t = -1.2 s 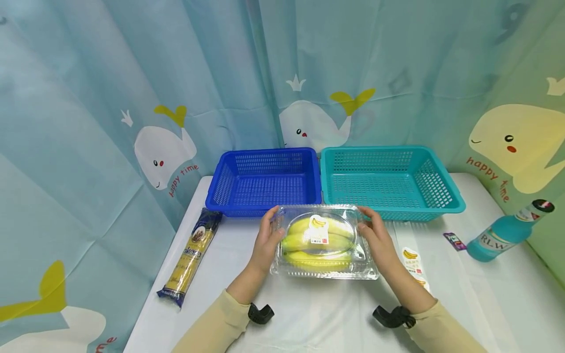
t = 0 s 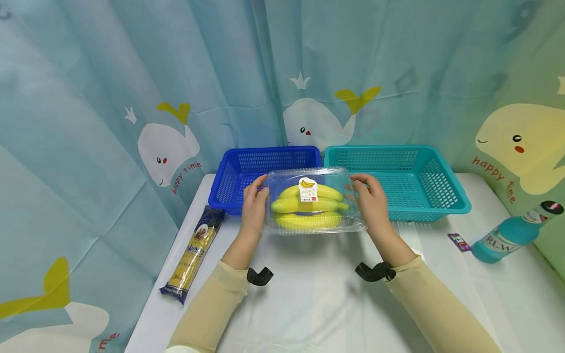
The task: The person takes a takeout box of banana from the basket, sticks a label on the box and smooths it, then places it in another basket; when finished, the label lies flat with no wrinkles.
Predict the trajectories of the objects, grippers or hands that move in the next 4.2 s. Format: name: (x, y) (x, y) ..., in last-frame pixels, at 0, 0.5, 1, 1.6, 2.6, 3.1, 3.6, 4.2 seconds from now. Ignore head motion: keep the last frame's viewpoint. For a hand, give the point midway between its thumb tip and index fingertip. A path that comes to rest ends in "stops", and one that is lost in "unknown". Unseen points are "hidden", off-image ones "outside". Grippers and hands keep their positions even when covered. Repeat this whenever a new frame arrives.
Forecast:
clear plastic takeout box of bananas: (312, 202) (304, 192) (294, 179) (284, 175) (277, 180) (275, 183) stops
left hand: (278, 181) (272, 173) (266, 162) (255, 156) (261, 165) (261, 167) stops
right hand: (364, 178) (356, 170) (348, 160) (335, 156) (315, 163) (313, 164) (311, 166) unknown

